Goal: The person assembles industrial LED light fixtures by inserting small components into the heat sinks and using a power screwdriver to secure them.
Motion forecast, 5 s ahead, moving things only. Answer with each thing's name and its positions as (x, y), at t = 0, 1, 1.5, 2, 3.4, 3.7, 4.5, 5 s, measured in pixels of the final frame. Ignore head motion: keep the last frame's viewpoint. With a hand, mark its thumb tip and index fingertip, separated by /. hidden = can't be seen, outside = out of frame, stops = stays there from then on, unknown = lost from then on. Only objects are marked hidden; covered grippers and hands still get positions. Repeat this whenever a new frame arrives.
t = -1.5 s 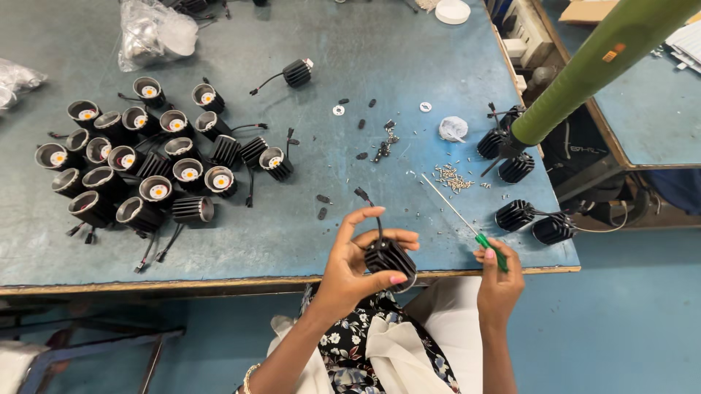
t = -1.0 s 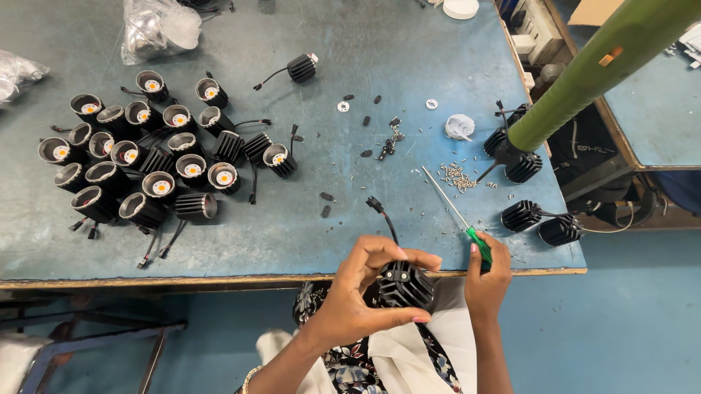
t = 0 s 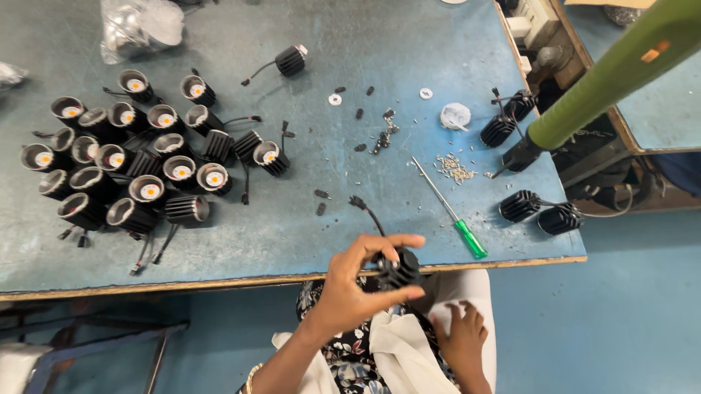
black finned LED heat sink with cable: (396, 269) (394, 232) (393, 231) (399, 238) (400, 238) (402, 236) (410, 243) (411, 243)
left hand: (415, 294)/(389, 262) (415, 242)/(397, 218) (415, 242)/(397, 219) (419, 248)/(404, 225) (416, 252)/(399, 224) (416, 252)/(400, 221) (418, 258)/(412, 234) (416, 256)/(413, 234)
right hand: (434, 319)/(446, 304) (425, 314)/(424, 314) (550, 326)/(563, 325) (418, 239)/(415, 230) (477, 205)/(481, 200) (479, 204)/(481, 203) (482, 207)/(482, 207) (485, 208)/(485, 208)

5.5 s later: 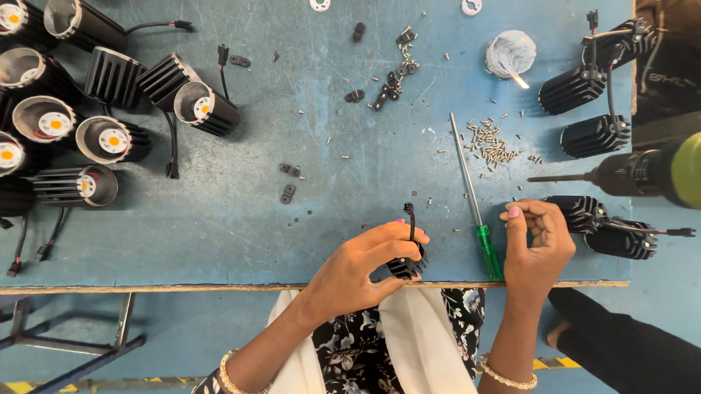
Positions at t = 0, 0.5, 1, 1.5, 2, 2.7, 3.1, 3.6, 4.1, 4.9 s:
olive green power screwdriver: (670, 173) (670, 173) (670, 173) (670, 173) outside outside hidden outside outside outside
left hand: (405, 281)/(412, 257) (410, 285)/(390, 228) (489, 152)/(489, 141) (468, 131)/(471, 131) (453, 221)/(435, 190) (442, 289)/(423, 253) (442, 285)/(419, 244) (440, 285)/(415, 242) (403, 253)/(417, 228) (382, 267)/(412, 241)

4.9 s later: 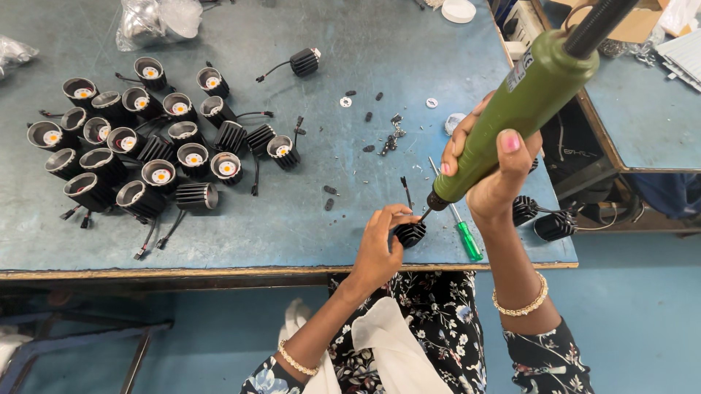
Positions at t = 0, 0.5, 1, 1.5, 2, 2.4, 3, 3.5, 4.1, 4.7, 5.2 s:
black finned LED heat sink with cable: (409, 232) (409, 234) (407, 235) (407, 234) (408, 232) (407, 232) (411, 233) (402, 226) (408, 243) (414, 253) (415, 249)
olive green power screwdriver: (506, 118) (476, 109) (477, 121) (477, 125) (492, 125) (486, 125) (524, 136) (564, 114) (609, 151) (584, 168) (572, 172)
left hand: (392, 241)/(406, 212) (424, 243)/(416, 221) (425, 251)/(416, 223) (422, 249)/(411, 225) (423, 246)/(406, 209) (422, 245)/(399, 207) (424, 247)/(399, 206) (411, 234)/(383, 195) (413, 249)/(391, 198) (419, 261)/(398, 206) (430, 274)/(412, 223)
right hand: (511, 133)/(477, 116) (472, 123)/(446, 126) (475, 132)/(449, 133) (475, 142)/(449, 135) (440, 136)/(453, 135) (436, 141)/(449, 135) (466, 152)/(489, 136) (508, 127)/(523, 118) (563, 169)/(580, 164) (542, 177)/(558, 157) (531, 181)/(549, 162)

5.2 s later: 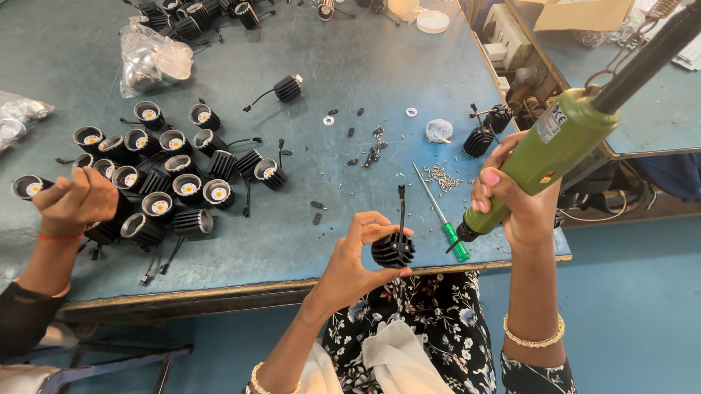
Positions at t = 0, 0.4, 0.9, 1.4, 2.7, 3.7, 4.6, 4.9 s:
black finned LED heat sink with cable: (392, 250) (389, 247) (380, 247) (380, 234) (388, 238) stops
olive green power screwdriver: (533, 159) (534, 163) (524, 169) (500, 204) (484, 212) (478, 204) (510, 160) (491, 138)
left hand: (409, 273)/(387, 224) (406, 271)/(388, 226) (386, 256)/(378, 225) (395, 248)/(376, 222) (403, 252)/(383, 225) (406, 254)/(387, 222) stops
right hand: (487, 171)/(505, 151) (485, 176)/(503, 156) (482, 182)/(500, 155) (510, 178)/(508, 189) (496, 183)/(495, 198) (492, 189)/(498, 202) (551, 182)/(487, 170) (519, 161)/(458, 157)

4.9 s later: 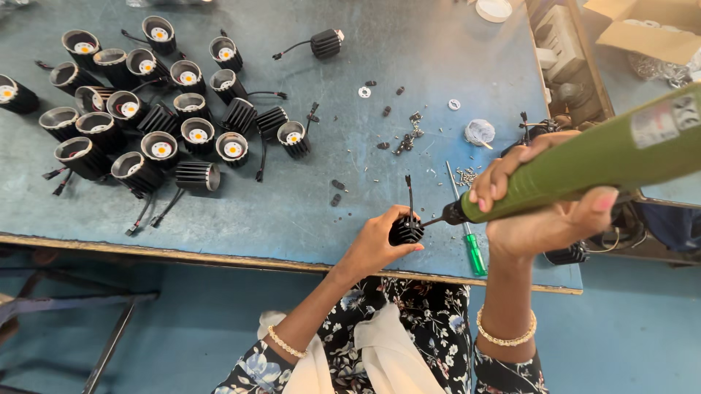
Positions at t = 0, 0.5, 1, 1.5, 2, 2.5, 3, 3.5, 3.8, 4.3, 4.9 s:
olive green power screwdriver: (586, 162) (565, 149) (615, 172) (637, 180) (588, 155) (561, 146) (546, 137) (540, 145) (545, 156) (629, 151) outside
left hand: (422, 247)/(413, 217) (423, 246)/(413, 216) (410, 224)/(407, 205) (424, 247)/(416, 218) (427, 253)/(417, 221) (426, 254)/(417, 223) (425, 254)/(416, 224) (424, 254)/(416, 222) (426, 255)/(417, 224) (426, 258)/(417, 226) (422, 242)/(413, 212)
right hand: (624, 200)/(529, 170) (606, 189)/(521, 162) (669, 206)/(575, 180) (650, 216)/(578, 184) (636, 198)/(537, 173) (617, 189)/(523, 174) (571, 179)/(499, 159) (557, 175)/(488, 165) (554, 179)/(489, 165) (655, 179)/(559, 160) (678, 210)/outside

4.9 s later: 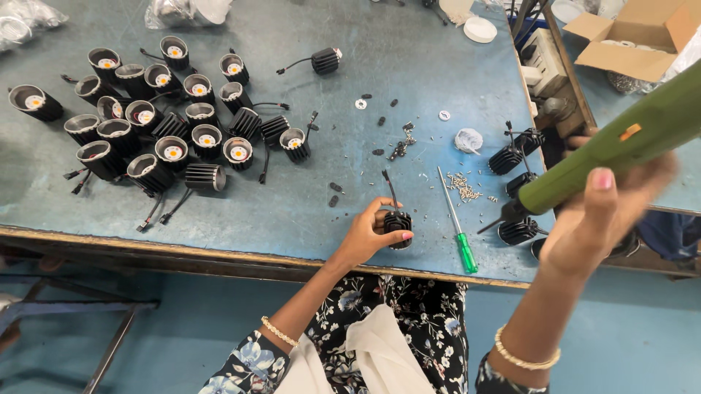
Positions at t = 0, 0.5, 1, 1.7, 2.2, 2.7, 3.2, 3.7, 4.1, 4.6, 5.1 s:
olive green power screwdriver: (613, 148) (650, 85) (650, 85) (650, 85) (650, 85) (650, 85) (650, 85) (615, 80) (584, 116) (598, 83) (598, 83)
left hand: (407, 235)/(399, 209) (414, 247)/(404, 218) (395, 214)/(394, 212) (405, 227)/(402, 210) (414, 245)/(403, 202) (413, 242)/(407, 201) (412, 242)/(409, 210) (413, 243)/(410, 211) (413, 244)/(409, 213) (414, 243)/(408, 205) (411, 238)/(401, 193)
right hand: (603, 177)/(646, 140) (415, 205)/(411, 202) (427, 207)/(424, 210) (427, 207)/(424, 207) (424, 207)/(421, 207) (417, 207)/(416, 207) (416, 207)/(415, 208) (461, 187)/(464, 176) (453, 205)/(445, 206) (428, 214)/(426, 226) (403, 241)/(409, 208)

